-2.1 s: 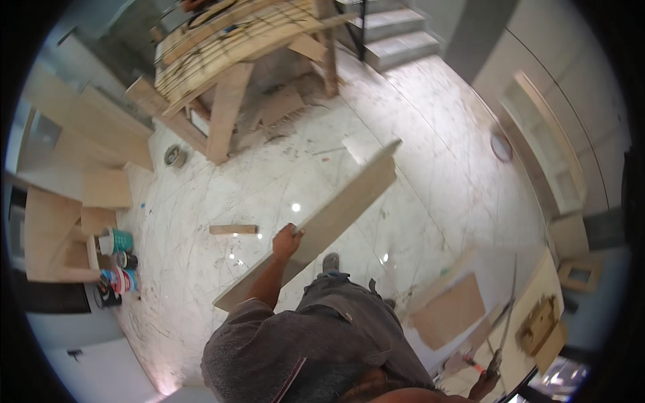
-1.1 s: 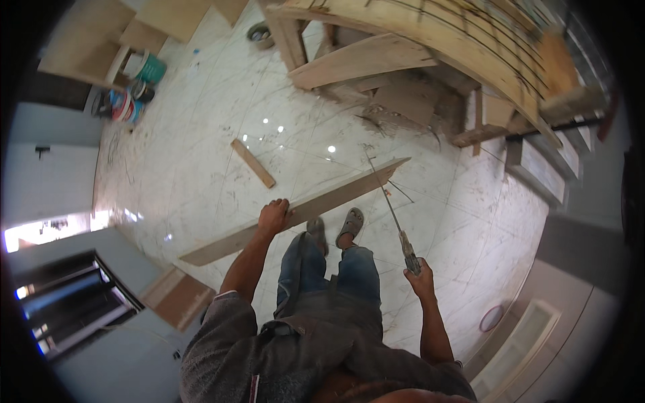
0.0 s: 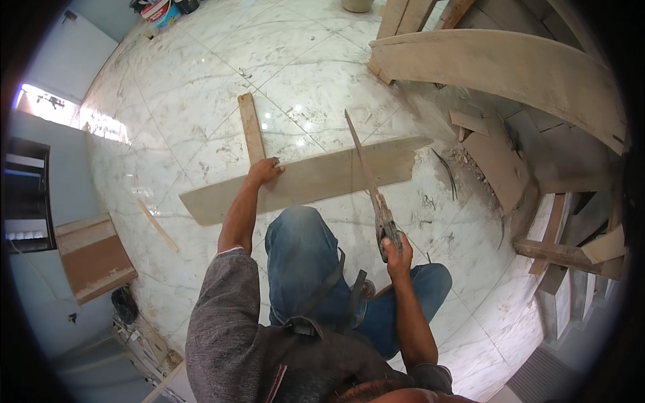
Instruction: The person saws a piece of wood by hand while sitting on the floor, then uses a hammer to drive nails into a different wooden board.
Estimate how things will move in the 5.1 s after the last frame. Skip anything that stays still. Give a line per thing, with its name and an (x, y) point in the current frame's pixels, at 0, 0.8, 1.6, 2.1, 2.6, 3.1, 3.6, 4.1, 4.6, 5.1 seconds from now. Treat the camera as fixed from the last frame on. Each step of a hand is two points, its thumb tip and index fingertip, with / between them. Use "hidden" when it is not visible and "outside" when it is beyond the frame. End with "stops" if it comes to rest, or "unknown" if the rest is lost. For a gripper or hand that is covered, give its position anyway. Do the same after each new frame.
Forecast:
wide wooden plank with broken end: (307, 179) (294, 173) (297, 169) (293, 162) (272, 169) (266, 169) (270, 173) (266, 172) (272, 176) (261, 175)
hand saw: (374, 191) (363, 188) (432, 175) (426, 189) (371, 170) (351, 175) (343, 176) (321, 177) (320, 175) (311, 175)
left hand: (285, 168)/(277, 162) (315, 189)/(306, 161) (259, 194)/(264, 192) (251, 179)/(255, 180) (238, 197)/(242, 194) (241, 194)/(247, 190) (254, 195)/(265, 189) (261, 161)/(258, 164) (285, 133)/(282, 141) (267, 138)/(262, 141)
right hand: (388, 239)/(388, 235) (382, 237)/(380, 234) (420, 209)/(423, 209) (416, 211)/(419, 213) (392, 223)/(390, 218) (380, 225)/(379, 220) (373, 228)/(372, 223) (351, 222)/(353, 215) (347, 222)/(352, 215) (341, 222)/(345, 213)

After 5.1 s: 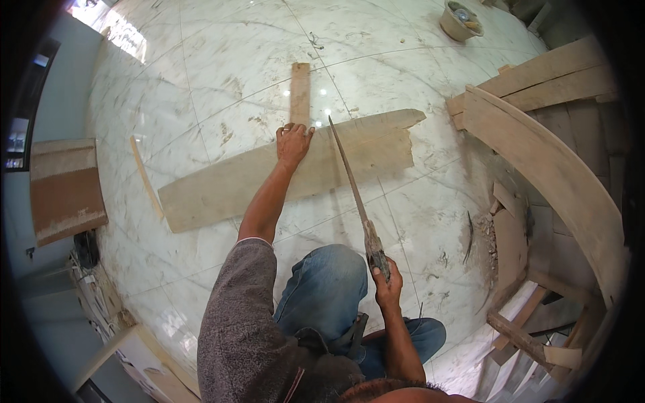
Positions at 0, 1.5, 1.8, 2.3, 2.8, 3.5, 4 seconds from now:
hand saw: (359, 201) (348, 195) (346, 193) (345, 198) (343, 196) (344, 200) (339, 196)
right hand: (376, 268)/(380, 256) (364, 255)/(374, 239) (364, 255)/(374, 239) (365, 256)/(374, 240) (364, 251)/(372, 236) (358, 251)/(368, 235) (355, 253)/(365, 236)

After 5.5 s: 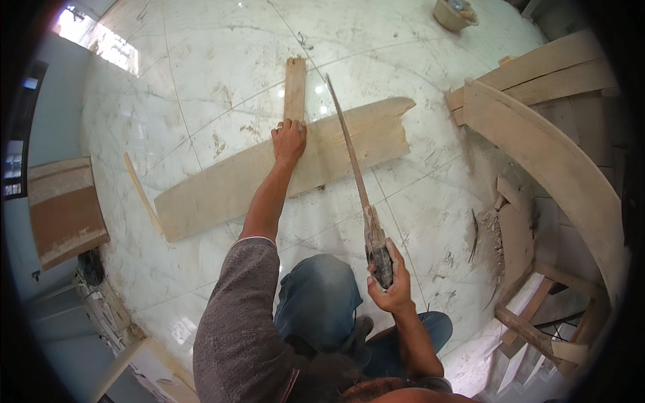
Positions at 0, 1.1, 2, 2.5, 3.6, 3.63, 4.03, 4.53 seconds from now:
wide wooden plank with broken end: (285, 167) (294, 181) (291, 164) (286, 176) (285, 183) stops
hand saw: (361, 186) (390, 232) (353, 214) (342, 200) (339, 197) (329, 185) (325, 176) (338, 181)
left hand: (303, 125)/(296, 127) (303, 140)/(290, 126) (279, 125)/(273, 139) (292, 134)/(287, 143) (290, 135)/(287, 145) (290, 136)/(287, 145) (290, 136)/(288, 145) (292, 134)/(286, 139)
right hand: (368, 278)/(387, 241) (399, 307)/(415, 284) (375, 284)/(392, 261) (368, 262)/(379, 237) (361, 242)/(366, 214) (354, 233)/(360, 204) (354, 233)/(360, 204) (368, 238)/(377, 208)

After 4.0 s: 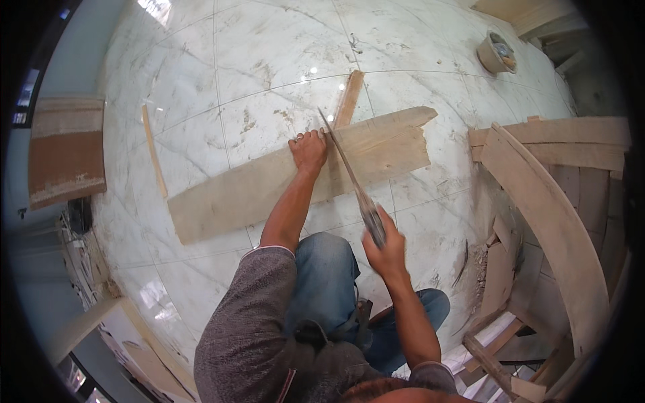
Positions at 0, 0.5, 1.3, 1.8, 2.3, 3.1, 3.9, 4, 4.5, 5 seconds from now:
hand saw: (354, 181) (366, 189) (365, 199) (373, 192) (370, 199) (367, 204) (363, 205) (363, 205) (363, 205) (358, 192)
left hand: (319, 132)/(313, 139) (322, 131)/(314, 134) (327, 141)/(327, 126) stops
right hand: (368, 240)/(379, 215) (382, 247)/(396, 223) (382, 260)/(395, 236) (390, 258)/(405, 234) (387, 263)/(402, 239) (384, 267)/(398, 242) (379, 269)/(393, 245) (379, 269)/(392, 245) (379, 269)/(392, 245) (373, 259)/(386, 235)

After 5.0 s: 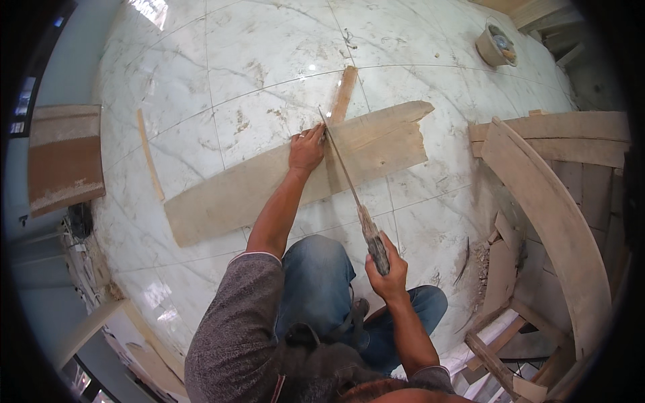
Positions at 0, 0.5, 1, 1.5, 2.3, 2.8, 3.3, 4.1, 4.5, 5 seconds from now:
wide wooden plank with broken end: (300, 174) (302, 172) (299, 171) (298, 175) (300, 174) (295, 171) (272, 182) (273, 183) (278, 180) (277, 179)
hand saw: (354, 192) (361, 203) (359, 199) (352, 184) (361, 203) (407, 210) (369, 216) (354, 193) (361, 202) (349, 188)
left hand: (321, 139)/(321, 125) (318, 133)/(312, 136) (316, 131)/(311, 135) (316, 133)/(312, 137) (317, 133)/(311, 135) (316, 128)/(310, 134) (295, 132)/(291, 133) (322, 126)/(314, 134) (325, 128)/(315, 134) (320, 125)/(311, 132)
right hand: (370, 261)/(383, 237) (369, 269)/(385, 242) (373, 262)/(387, 237) (369, 243)/(381, 217) (375, 260)/(388, 234) (410, 286)/(431, 263) (383, 282)/(400, 259) (373, 261)/(386, 235) (375, 265)/(388, 240) (363, 254)/(375, 227)

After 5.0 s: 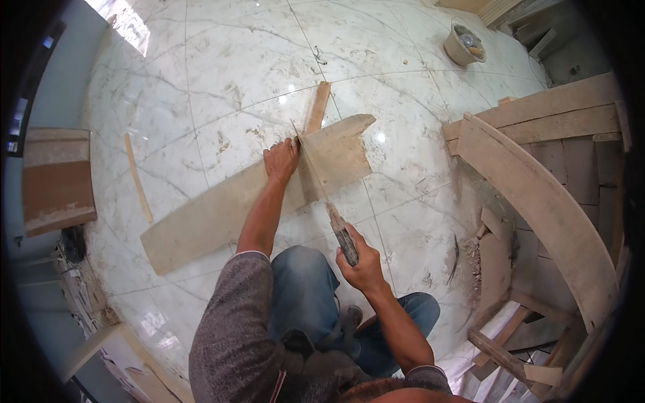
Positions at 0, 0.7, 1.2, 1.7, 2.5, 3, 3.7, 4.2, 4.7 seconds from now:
hand saw: (324, 194) (334, 199) (336, 206) (330, 194) (331, 187) (337, 203) (333, 189) (326, 192) (338, 190)
right hand: (345, 257)/(353, 229) (355, 253)/(366, 227) (357, 263)/(368, 236) (352, 253)/(361, 227) (351, 239)/(362, 212) (357, 254)/(368, 226) (354, 242)/(362, 216) (350, 244)/(359, 215) (359, 251)/(370, 223)

